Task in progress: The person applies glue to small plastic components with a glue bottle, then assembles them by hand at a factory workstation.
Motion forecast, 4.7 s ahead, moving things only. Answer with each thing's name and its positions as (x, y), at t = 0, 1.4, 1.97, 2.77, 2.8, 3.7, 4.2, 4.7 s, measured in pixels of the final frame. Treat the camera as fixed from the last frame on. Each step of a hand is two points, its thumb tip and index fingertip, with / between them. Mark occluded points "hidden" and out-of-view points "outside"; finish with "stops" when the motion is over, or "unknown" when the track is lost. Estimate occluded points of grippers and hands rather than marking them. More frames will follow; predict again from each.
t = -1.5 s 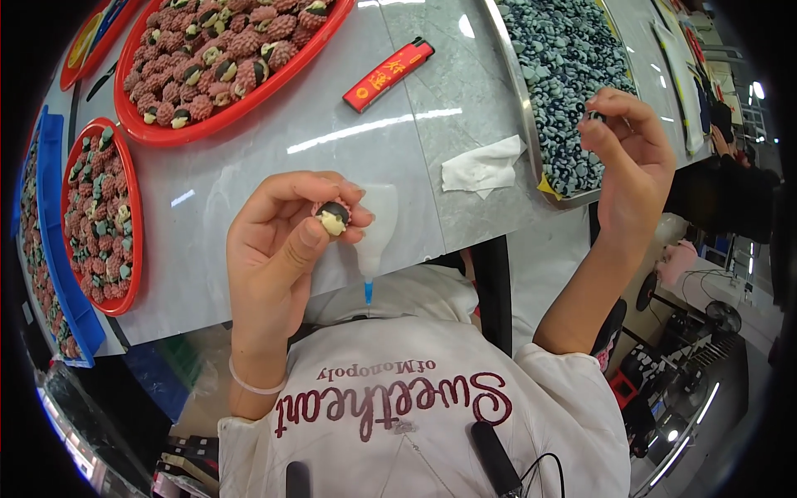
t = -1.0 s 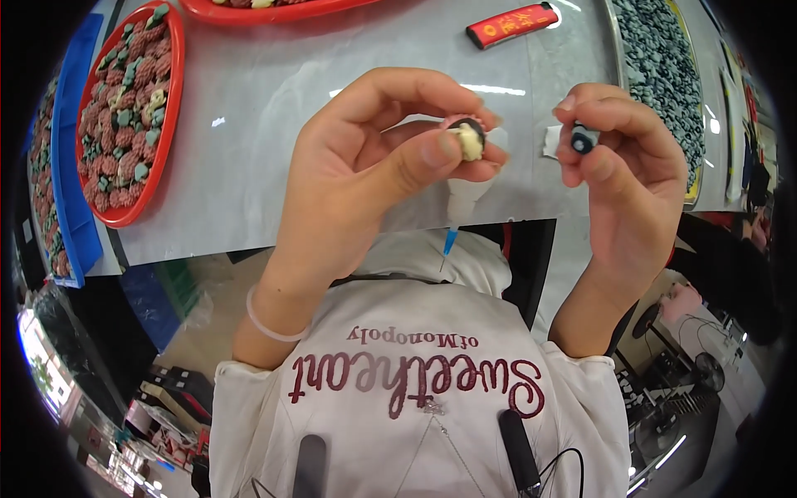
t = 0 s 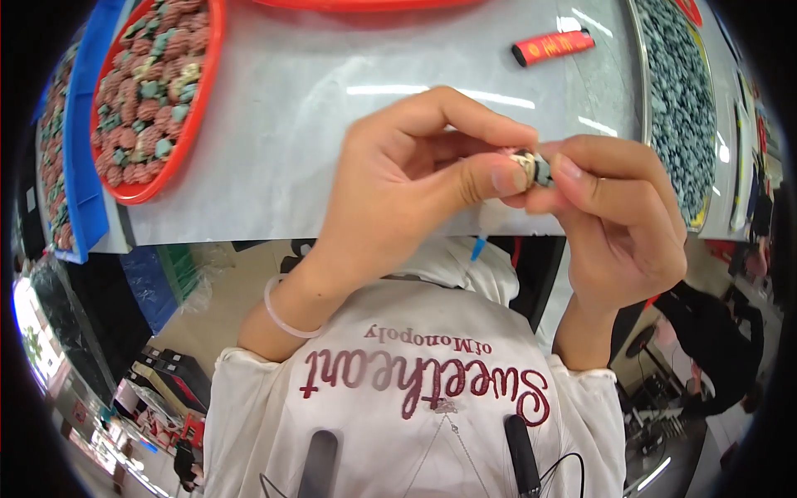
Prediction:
glue bottle with blue needle tip: (481, 243) (539, 143) (544, 143) (548, 144) (548, 144) (556, 143) (560, 143) (662, 159)
left hand: (529, 187)/(523, 138) (158, 82)/(148, 63) (160, 94)/(155, 74) (158, 45)/(153, 24) (155, 36)/(151, 14) outside outside (503, 138)/(491, 99)
right hand: (535, 179)/(565, 170) (542, 160)/(539, 124) (543, 159)/(539, 122) stops

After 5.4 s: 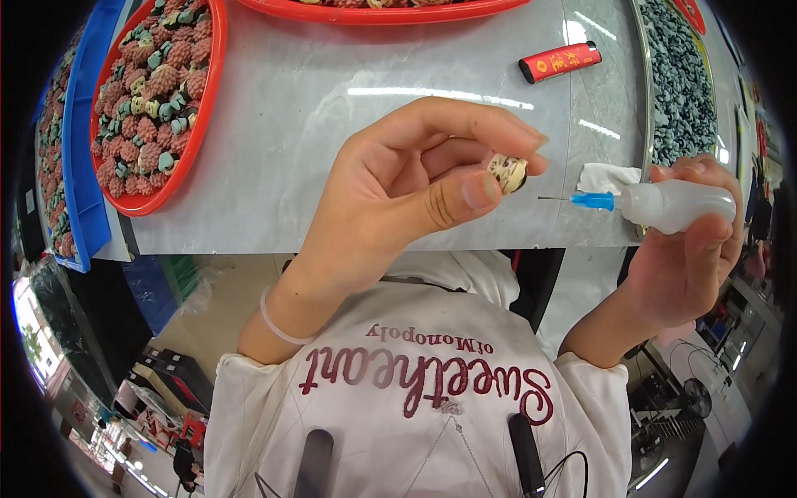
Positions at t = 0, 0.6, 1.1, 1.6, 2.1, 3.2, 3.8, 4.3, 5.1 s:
glue bottle with blue needle tip: (673, 205) (667, 234) (664, 251) (611, 108) (566, 114) stops
pink-capped figurine head: (507, 172) (509, 182) (504, 176) (495, 175) (502, 178) (507, 185) (517, 192) (520, 194) (521, 181)
blue-grey figurine body: hidden hidden hidden hidden hidden (700, 186) (665, 199) (567, 205) (541, 186)
left hand: (507, 190)/(505, 129) (520, 197)/(515, 146) (510, 194)/(509, 139) (495, 192)/(493, 141) (506, 187)/(493, 147) (506, 199)/(505, 152) (523, 201)/(514, 148) (525, 205)/(515, 152) (525, 211)/(515, 153)
right hand: (724, 230)/(686, 161) (689, 279)/(700, 188) (676, 326)/(694, 222) (577, 124)/(626, 104) (688, 172)/(695, 159) (705, 199)/(710, 173) (676, 220)/(674, 176) (558, 230)/(595, 188) (537, 195)/(556, 189)

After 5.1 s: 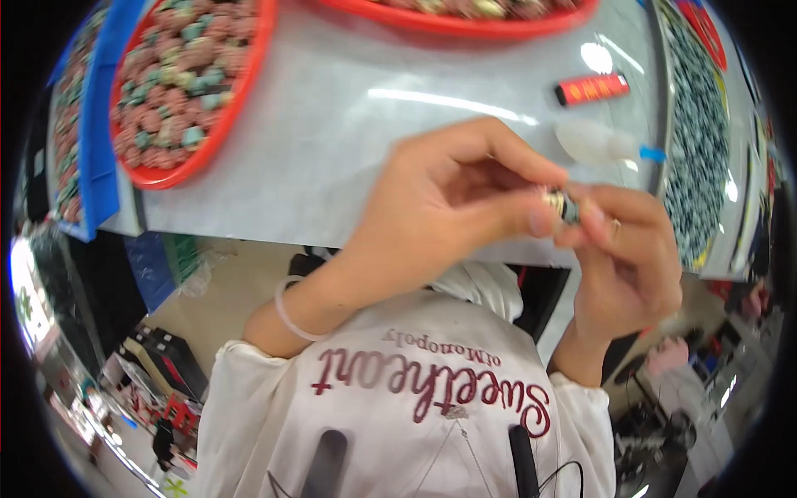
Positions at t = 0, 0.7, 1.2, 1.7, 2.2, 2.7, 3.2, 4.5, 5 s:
glue bottle with blue needle tip: (596, 142) (596, 142) (596, 142) (596, 142) (560, 188) (687, 241) (673, 283) (598, 167) (598, 167)
blue-grey figurine body: (570, 209) (193, 43) hidden hidden hidden hidden hidden hidden hidden
pink-capped figurine head: hidden hidden hidden hidden (508, 195) (550, 201) (552, 208) (541, 203) (542, 208)
left hand: (556, 231)/(550, 177) (186, 56)/(180, 38) (191, 34)/(197, 17) outside (518, 235)/(521, 174) (555, 214)/(550, 167) (561, 226)/(556, 173) (546, 214)/(534, 171) (542, 221)/(541, 173)
right hand: (564, 218)/(583, 214) (581, 231)/(589, 190) (582, 214)/(588, 199) (611, 223)/(610, 209) (559, 203)/(571, 159) (713, 275)/(698, 202) (684, 327)/(714, 260) (693, 186)/(699, 172) (723, 250)/(720, 216)

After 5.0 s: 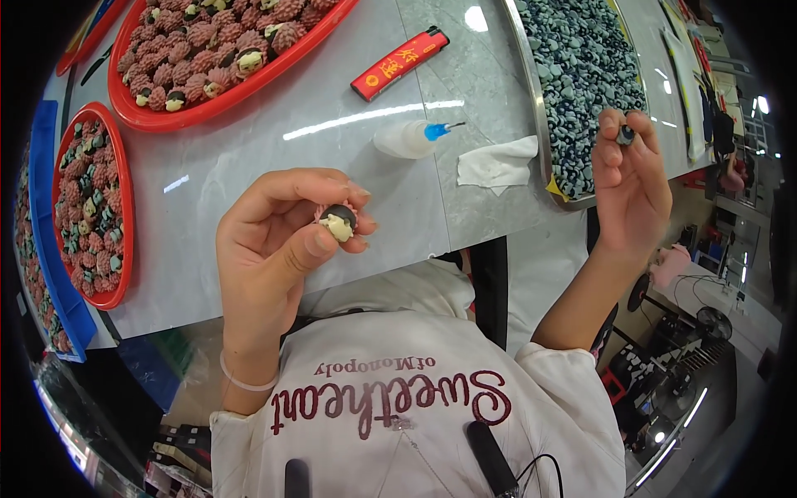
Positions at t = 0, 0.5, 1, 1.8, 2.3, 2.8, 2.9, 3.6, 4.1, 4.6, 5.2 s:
glue bottle with blue needle tip: (406, 138) (406, 138) (406, 138) (406, 138) (406, 138) (406, 138) (406, 138) (406, 138) (399, 146) (514, 170) (526, 180)
pink-capped figurine head: (337, 222) (348, 234) (350, 244) (326, 230) (145, 209) hidden hidden hidden hidden hidden hidden
blue-grey figurine body: (625, 134) (530, 212) (387, 237) (337, 242) (140, 221) hidden hidden hidden hidden hidden hidden
pink-capped figurine head: hidden hidden hidden hidden hidden hidden hidden hidden (201, 115) (359, 248) (318, 212)
left hand: (328, 239)/(335, 185) (337, 251)/(350, 191) (342, 267)/(346, 204) (350, 274)/(351, 205) (160, 228)/(142, 181) (88, 210)/(78, 202) (86, 209)/(74, 200) outside (199, 118)/(221, 89) (376, 281)/(359, 216) (306, 237)/(338, 170)
right hand: (646, 149)/(626, 112) (553, 223)/(524, 171) (389, 257)/(406, 226) (352, 282)/(348, 249) unknown

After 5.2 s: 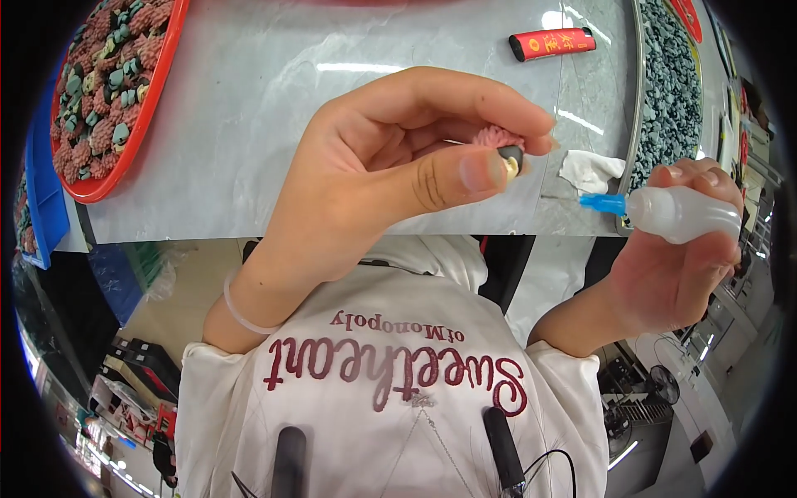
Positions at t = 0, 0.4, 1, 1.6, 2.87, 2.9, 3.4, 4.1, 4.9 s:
glue bottle with blue needle tip: (680, 213) (672, 239) (701, 189) (568, 113) stops
pink-capped figurine head: (503, 151) (508, 163) (510, 159) (499, 176) (515, 191) (521, 194) (516, 192) (513, 188) hidden
blue-grey figurine body: hidden hidden hidden hidden (653, 199) (651, 203) (573, 208) (536, 199) hidden
left hand: (525, 178)/(513, 115) (517, 184)/(510, 125) (529, 170)/(505, 124) (505, 191)/(491, 142) (527, 205)/(508, 149) (529, 207)/(513, 151) (524, 201)/(504, 139) (522, 210)/(505, 158) unknown
right hand: (724, 286)/(702, 179) (722, 298)/(721, 200) (703, 252)/(697, 182) (684, 132)/(691, 116) (665, 216)/(669, 179) (659, 219)/(664, 187) (548, 246)/(615, 201) (503, 217)/(560, 204) (551, 199)/(558, 149)

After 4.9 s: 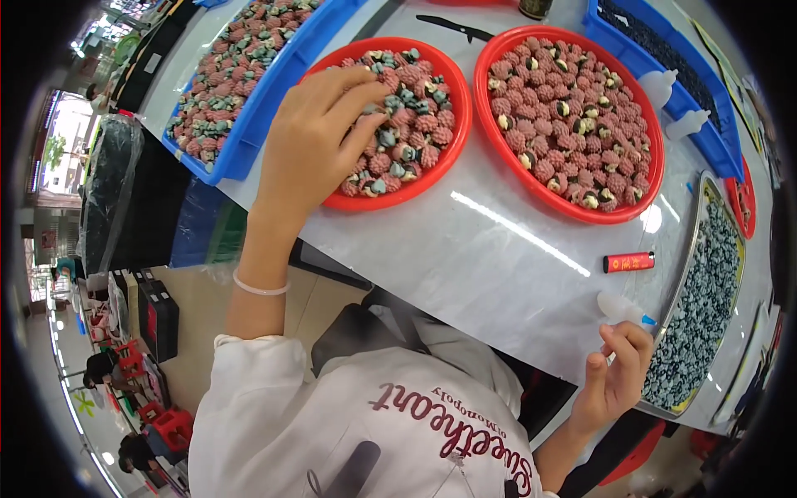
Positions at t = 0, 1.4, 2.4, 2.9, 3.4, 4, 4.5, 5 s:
glue bottle with blue needle tip: (620, 309) (620, 309) (620, 309) (620, 309) (605, 317) (546, 303) (653, 359) (646, 343)
pink-capped figurine head: hidden hidden hidden hidden (456, 315) (521, 368) (569, 325) (566, 310)
left hand: (381, 119)/(387, 94) (386, 143)/(375, 104) (366, 129)/(372, 92) (590, 128)/(600, 123) (462, 346)/(465, 319) (514, 387)/(530, 373) (570, 342)/(585, 322) (567, 315)/(575, 291)
right hand: (593, 355)/(606, 331) (607, 351)/(611, 343) (577, 356)/(580, 351) (591, 373)/(596, 366) (622, 323)/(641, 297) (567, 316)/(587, 283) (667, 373)/(671, 338) (672, 369)/(672, 326)

